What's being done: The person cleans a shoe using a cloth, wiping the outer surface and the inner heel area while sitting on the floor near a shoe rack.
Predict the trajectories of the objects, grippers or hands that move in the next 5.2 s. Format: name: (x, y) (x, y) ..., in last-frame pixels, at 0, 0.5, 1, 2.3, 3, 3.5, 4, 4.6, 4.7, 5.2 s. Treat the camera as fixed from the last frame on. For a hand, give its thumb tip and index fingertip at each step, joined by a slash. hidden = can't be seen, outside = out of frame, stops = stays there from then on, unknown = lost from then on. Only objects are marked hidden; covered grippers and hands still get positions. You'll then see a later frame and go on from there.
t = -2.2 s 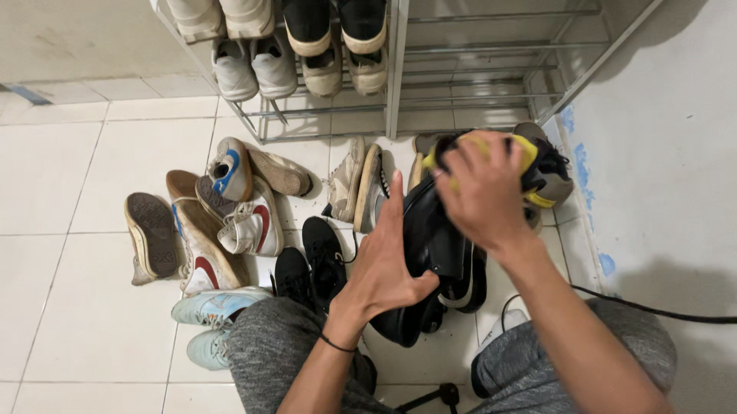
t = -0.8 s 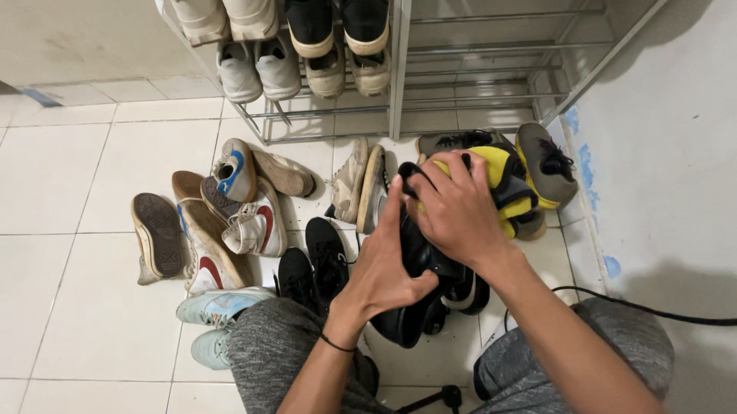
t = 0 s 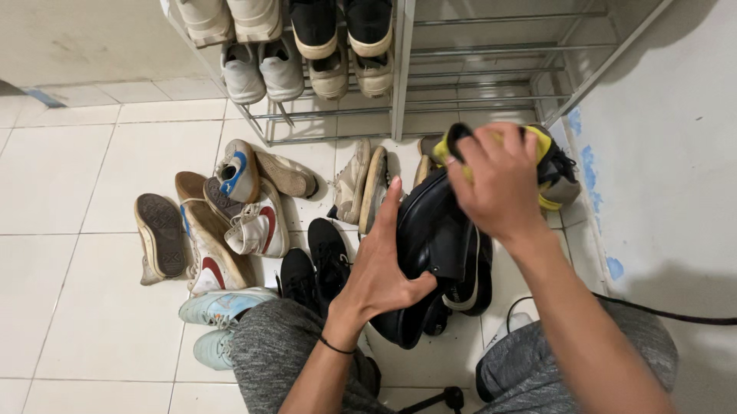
black leather loafer: (433, 245) (430, 247) (432, 246) (436, 243) (434, 214) (413, 230) (416, 232) (401, 241) (404, 239) (390, 227)
yellow cloth with black trim: (507, 154) (497, 167) (496, 151) (480, 146) (477, 189) (452, 168) (456, 173) (437, 169) (443, 166) (420, 183)
left hand: (424, 274)/(392, 174) (426, 272)/(392, 175) (421, 276)/(394, 177) (424, 279)/(412, 177) (425, 277)/(400, 175) (383, 196)/(385, 204) (387, 200)/(385, 212) (355, 193)/(391, 203) (362, 193)/(394, 206) (339, 195)/(315, 169)
right hand: (449, 162)/(459, 150) (416, 188)/(425, 172) (450, 163)/(461, 154) (464, 170)/(468, 147) (488, 148)/(458, 146) (445, 182)/(438, 161) (464, 174)/(439, 166) (435, 185)/(424, 152) (442, 183)/(432, 149) (413, 199)/(408, 192)

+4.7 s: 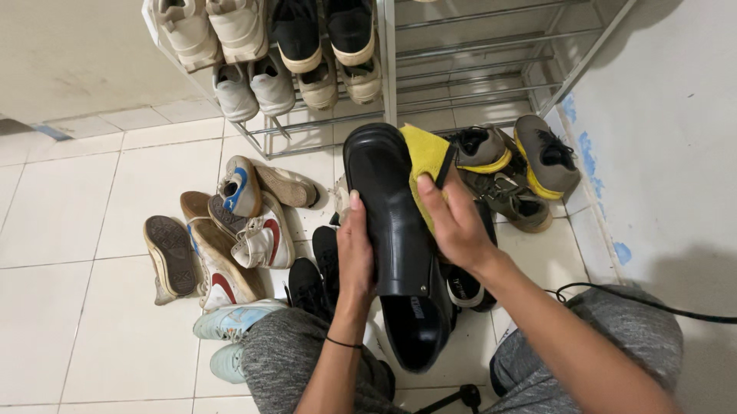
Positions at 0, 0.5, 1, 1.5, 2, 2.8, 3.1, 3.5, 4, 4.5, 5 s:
black leather loafer: (397, 241) (380, 231) (367, 245) (386, 258) (387, 266) (389, 247) (389, 238) (362, 237) (367, 231) (373, 232) (381, 229)
yellow cloth with black trim: (427, 168) (408, 185) (377, 211) (371, 198) (370, 207) (411, 208) (410, 202) (391, 214) (380, 214) (389, 211) (401, 204)
left hand: (352, 199)/(386, 209) (327, 204)/(304, 180) (329, 199)/(301, 183) (345, 197)/(343, 179) (337, 192)/(359, 185) (320, 191)/(348, 186) (378, 210)/(357, 173) (335, 196)/(314, 174) (309, 186)/(321, 177) (327, 189)/(324, 172) (328, 190)/(332, 177)
right hand: (427, 185)/(416, 152) (401, 202)/(398, 195) (376, 245)/(369, 209) (372, 228)/(361, 193) (371, 235)/(372, 218) (399, 233)/(391, 210) (398, 239)/(399, 203) (396, 256)/(400, 237) (386, 257)/(395, 237) (391, 246)/(400, 229) (412, 234)/(407, 222)

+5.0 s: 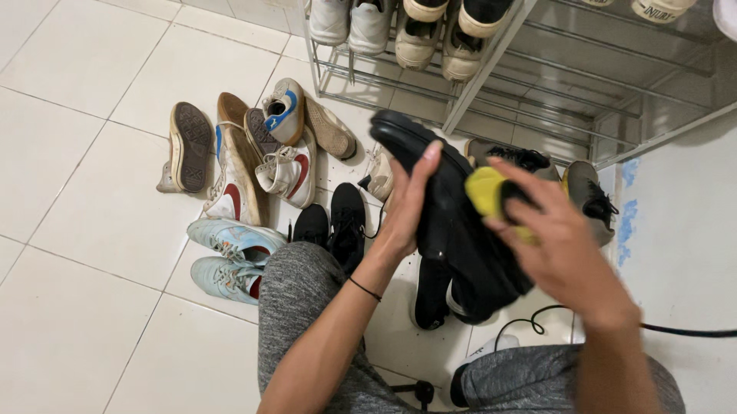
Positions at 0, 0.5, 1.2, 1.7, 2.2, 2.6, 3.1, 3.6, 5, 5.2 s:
black leather loafer: (451, 213) (421, 189) (418, 166) (406, 171) (399, 172) (412, 183) (412, 181) (406, 179) (408, 178) (413, 180)
yellow cloth with black trim: (493, 195) (454, 193) (463, 173) (644, 157) (490, 173) (480, 185) (476, 191) (487, 191) (482, 197) (478, 195)
left hand: (429, 151)/(415, 143) (407, 146)/(375, 134) (411, 141)/(371, 131) (359, 142)/(339, 132) (338, 144)/(370, 132) (376, 152)/(355, 140) (371, 141)/(352, 126) (352, 132)/(384, 128) (356, 130)/(358, 119) (369, 141)/(359, 129)
right hand: (493, 229)/(489, 215) (432, 233)/(459, 225) (435, 210)/(466, 169) outside/(719, 136) (466, 207)/(478, 195) (452, 213)/(468, 205) (464, 219)/(479, 208) (477, 224)/(492, 219) (472, 234)/(486, 226) (450, 236)/(470, 225)

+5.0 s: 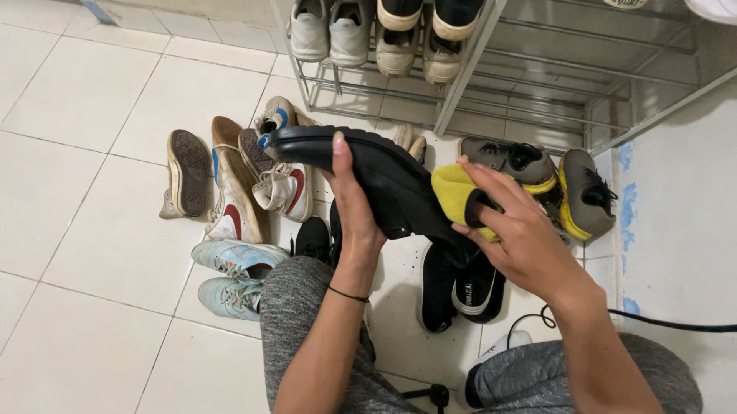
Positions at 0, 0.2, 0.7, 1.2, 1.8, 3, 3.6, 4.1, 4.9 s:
black leather loafer: (391, 184) (397, 185) (369, 179) (376, 182) (376, 181) (389, 188) (390, 185) (399, 189) (389, 186)
yellow cloth with black trim: (463, 195) (460, 194) (465, 188) (490, 183) (470, 185) (465, 186) (462, 189) stops
left hand: (333, 143)/(337, 131) (347, 152)/(340, 140) (295, 164)/(330, 144) (293, 165)/(331, 144) (307, 162)/(339, 144) (334, 156)/(351, 144) (334, 156)/(329, 145) (359, 159)/(323, 158) (331, 158)/(332, 148)
right hand: (457, 233)/(471, 224) (437, 237)/(455, 224) (445, 216)/(457, 197) (466, 205)/(478, 166) (448, 211)/(462, 190) (448, 210)/(455, 187) (444, 220)/(457, 193) (440, 216)/(455, 206) (452, 232)/(460, 198)

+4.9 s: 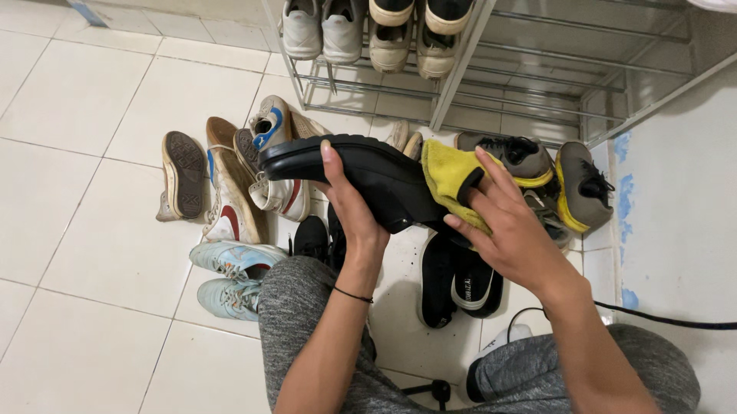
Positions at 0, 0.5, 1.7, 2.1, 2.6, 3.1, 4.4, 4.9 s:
black leather loafer: (383, 182) (392, 187) (396, 186) (400, 188) (381, 181) (401, 195) stops
yellow cloth with black trim: (454, 181) (449, 179) (449, 178) (445, 175) (447, 178) (437, 179) stops
left hand: (323, 154)/(325, 144) (343, 155)/(334, 147) (349, 155)/(333, 150) (364, 156)/(343, 153) (323, 149)/(336, 137) (373, 163)/(351, 151) (365, 162)/(360, 148) (369, 162)/(362, 148)
right hand: (447, 226)/(454, 192) (440, 213)/(449, 191) (440, 213)/(450, 185) (429, 214)/(438, 179) (437, 216)/(449, 188) (424, 219)/(429, 184) (427, 223)/(432, 191) (428, 224)/(433, 190)

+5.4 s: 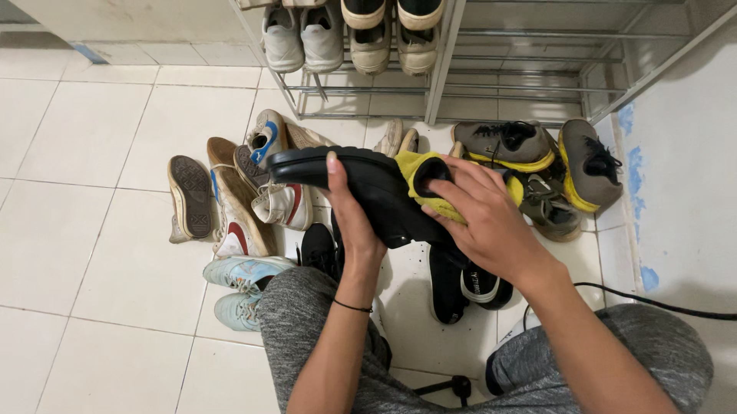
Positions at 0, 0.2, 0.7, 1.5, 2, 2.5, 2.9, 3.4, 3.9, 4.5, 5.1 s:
black leather loafer: (380, 193) (385, 194) (384, 193) (396, 198) (393, 199) (392, 197) (392, 198) (370, 180) (384, 192) (367, 187) (380, 186)
yellow cloth with black trim: (434, 183) (432, 180) (425, 174) (434, 170) (417, 173) (418, 173) (415, 174) (408, 187) (413, 174) (408, 188) (410, 173)
left hand: (328, 163)/(343, 149) (341, 166)/(335, 153) (343, 163)/(330, 151) (359, 171)/(334, 164) (362, 170)/(346, 158) (359, 167)/(340, 156) (370, 170)/(345, 157) (372, 176)/(343, 164) (351, 164)/(327, 159) (335, 161)/(318, 154) (352, 162)/(330, 159)
right hand: (427, 215)/(430, 186) (423, 213)/(428, 184) (416, 217)/(422, 180) (419, 210)/(426, 178) (415, 214)/(413, 183) (415, 216)/(414, 182) (410, 219)/(412, 188) (410, 219)/(427, 167) (417, 215)/(417, 188) (422, 225)/(414, 193) (409, 218)/(409, 185)

